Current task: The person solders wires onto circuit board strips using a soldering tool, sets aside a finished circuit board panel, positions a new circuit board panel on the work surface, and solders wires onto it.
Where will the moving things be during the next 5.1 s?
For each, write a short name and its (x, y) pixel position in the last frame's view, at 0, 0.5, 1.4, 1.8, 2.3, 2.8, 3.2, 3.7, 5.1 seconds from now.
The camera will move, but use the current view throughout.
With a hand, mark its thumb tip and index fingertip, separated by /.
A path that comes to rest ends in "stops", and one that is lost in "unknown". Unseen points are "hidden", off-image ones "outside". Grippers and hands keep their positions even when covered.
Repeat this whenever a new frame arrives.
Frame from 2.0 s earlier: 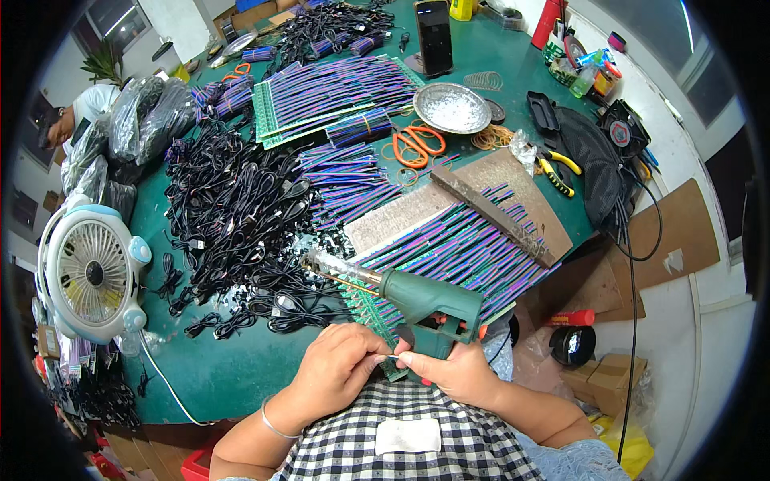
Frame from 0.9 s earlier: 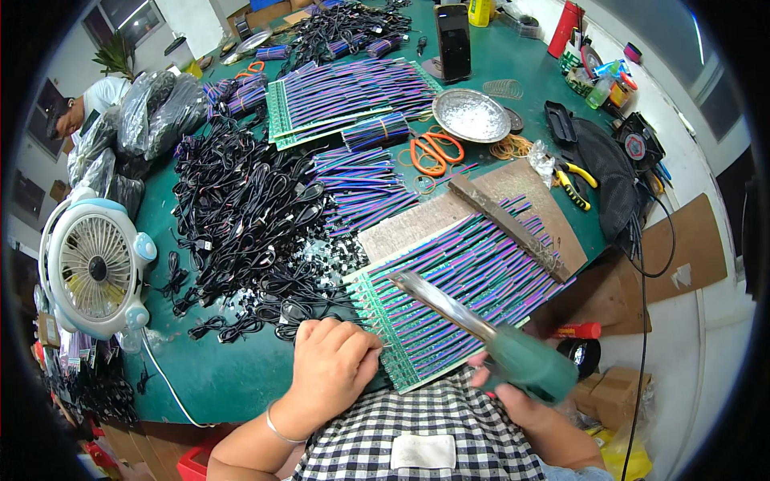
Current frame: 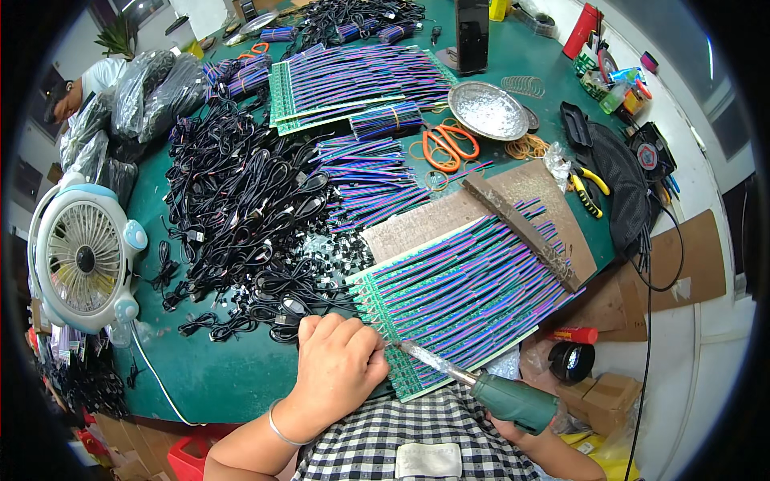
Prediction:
green soldering gun: (508, 399) (525, 392) (514, 404) (509, 405) (515, 403) (546, 365) (551, 356) (553, 347) (513, 325)
coiled black USB cable: hidden hidden hidden hidden hidden hidden (205, 194) (170, 147) hidden
right hand: (484, 419)/(485, 397) (494, 413)/(496, 394) (493, 428)/(491, 401) (490, 430)/(494, 399) (496, 424)/(495, 397) (523, 391)/(519, 362) (530, 380)/(526, 350) (537, 369)/(533, 339) (483, 371)/(470, 369)

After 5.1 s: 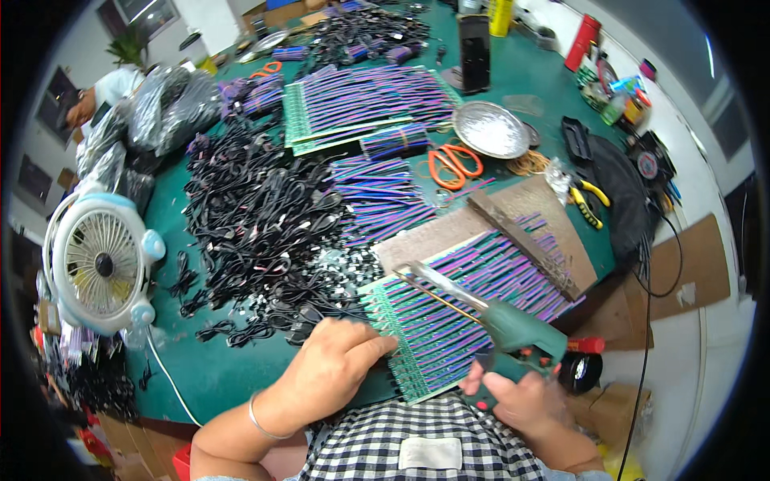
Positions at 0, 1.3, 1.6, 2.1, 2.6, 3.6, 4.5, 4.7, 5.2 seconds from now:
green soldering gun: (515, 333) (480, 325) (465, 338) (465, 342) (464, 338) (521, 412) stops
coiled black USB cable: hidden (414, 380) (421, 383) (421, 388) (423, 393) hidden hidden hidden hidden
left hand: (375, 359)/(394, 345) (408, 382)/(410, 379) (414, 381)/(413, 380) (416, 386)/(417, 384) (405, 397)/(418, 390) (384, 372)/(395, 364) stops
right hand: (486, 376)/(474, 374) (443, 379)/(444, 360) (434, 386)/(435, 371) (433, 390)/(434, 375) (436, 389)/(433, 373) (497, 432)/(496, 415) (494, 427)/(497, 407) (495, 427)/(498, 407) (501, 428)/(500, 412)

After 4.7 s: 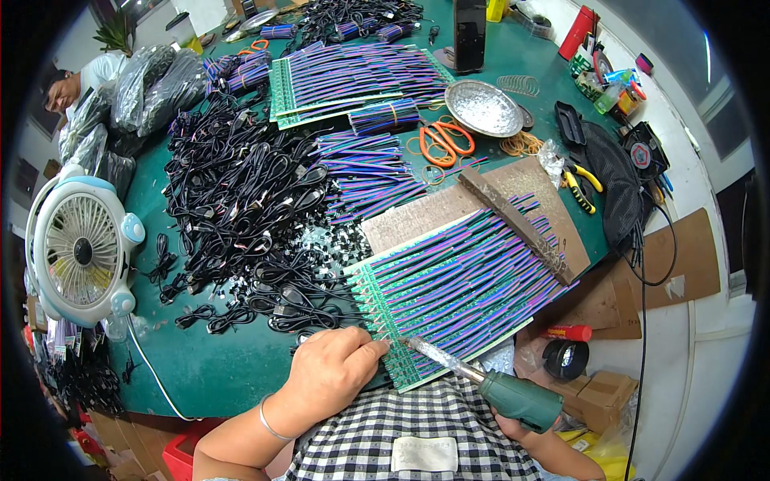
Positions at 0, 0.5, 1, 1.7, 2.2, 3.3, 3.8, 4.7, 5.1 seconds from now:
green soldering gun: (515, 398) (518, 396) (517, 403) (507, 403) (521, 396) (557, 372) (476, 357) (473, 338) (505, 336)
coiled black USB cable: hidden hidden hidden hidden hidden (162, 234) (417, 389) (432, 397) (393, 395)
left hand: (370, 359)/(383, 347) (370, 359)/(382, 349) (375, 365)/(387, 352) (374, 367)/(383, 357) (371, 368)/(385, 353) (136, 213)/(141, 187) (406, 396)/(401, 383) (422, 401)/(429, 389) (371, 399)/(384, 394)
right hand: (488, 415)/(491, 393) (494, 416)/(492, 398) (495, 420)/(494, 401) (486, 426)/(491, 398) (492, 412)/(492, 393) (535, 394)/(538, 355) (437, 398)/(439, 373) (440, 387)/(440, 366) (466, 375)/(461, 363)

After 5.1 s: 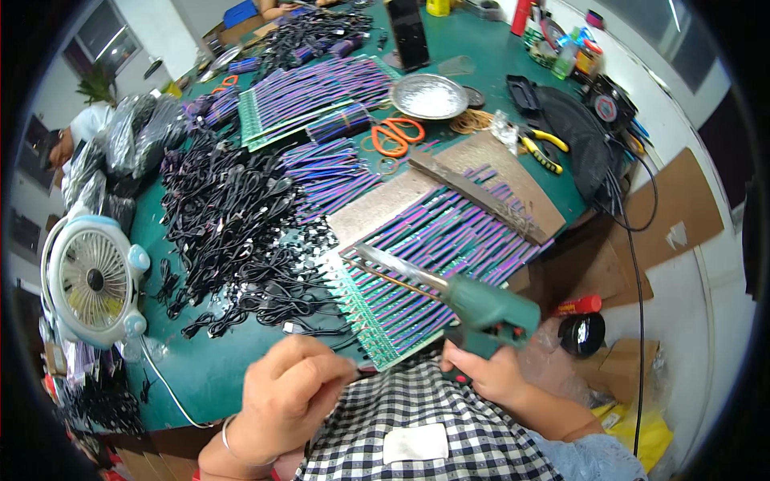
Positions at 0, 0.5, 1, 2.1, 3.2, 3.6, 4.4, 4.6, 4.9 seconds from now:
green soldering gun: (484, 308) (532, 376) (512, 377) (518, 372) (523, 376) (533, 350) (539, 343) (535, 346) (533, 350)
coiled black USB cable: (361, 369) hidden hidden (286, 336) (285, 338) (279, 339) (290, 336) stops
coiled black USB cable: hidden hidden hidden hidden hidden hidden (232, 224) (208, 206) (167, 215)
left hand: (343, 376)/(348, 366) (354, 353)/(363, 342) (360, 351)/(363, 338) (358, 352)/(362, 338) (360, 353)/(363, 340) (361, 349)/(360, 335) (222, 220)/(224, 210) (202, 187)/(204, 184) (143, 180)/(151, 173)
right hand: (449, 353)/(444, 341) (497, 394)/(495, 369) (489, 402)/(487, 378) (493, 398)/(494, 373) (497, 398)/(497, 364) (509, 380)/(505, 346) (521, 369)/(515, 340) (518, 371)/(517, 338) (513, 378)/(512, 334)

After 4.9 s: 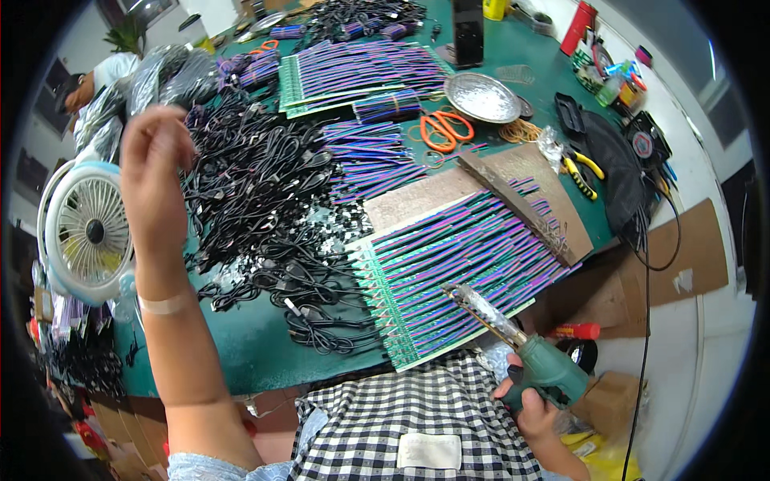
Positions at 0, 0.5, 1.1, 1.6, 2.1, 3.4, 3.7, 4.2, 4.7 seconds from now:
green soldering gun: (547, 368) (537, 385) (519, 397) (510, 397) (522, 398) (537, 384) (547, 371) (548, 368) (541, 374)
coiled black USB cable: (192, 168) (305, 331) (304, 333) (303, 332) (303, 333) (298, 331) (298, 335) (304, 328) (304, 328)
coiled black USB cable: hidden hidden hidden hidden hidden hidden hidden (272, 121) (259, 247)
left hand: (171, 124)/(181, 118) (379, 359)/(389, 347) (381, 351)/(386, 342) (380, 352)/(385, 345) (380, 352)/(383, 346) (381, 356)/(382, 348) (388, 358)/(385, 351) (267, 107)/(267, 106) (333, 310)/(333, 314)
right hand: (525, 393)/(528, 349) (515, 409)/(512, 383) (504, 412)/(500, 387) (490, 419)/(493, 392) (494, 418)/(493, 398) (510, 406)/(505, 386) (518, 405)/(520, 372) (526, 393)/(519, 376) (521, 400)/(522, 362)

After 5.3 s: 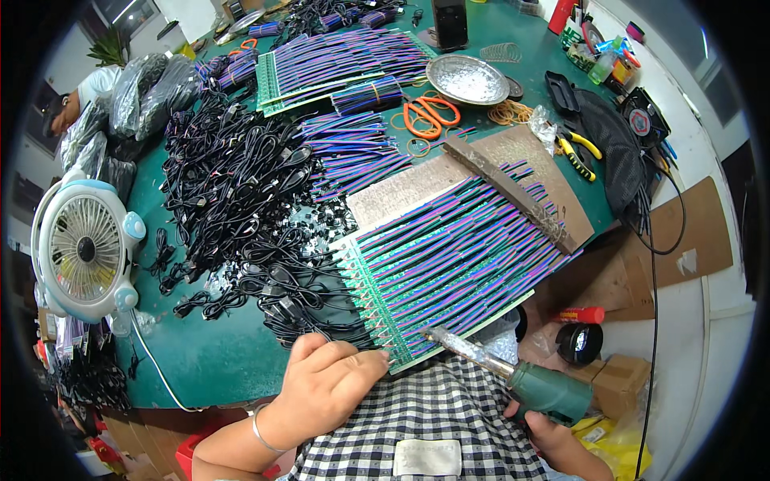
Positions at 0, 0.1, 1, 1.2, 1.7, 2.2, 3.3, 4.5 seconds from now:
green soldering gun: (543, 390) (539, 398) (520, 398) (527, 395) (531, 396) (532, 396) (536, 395) (522, 400)
right hand: (519, 414)/(516, 388) (512, 422)/(511, 393) (500, 413)/(499, 395) (502, 417)/(500, 396) (506, 418)/(503, 399) (506, 418)/(503, 401) (505, 422)/(503, 401) (503, 427)/(507, 396)

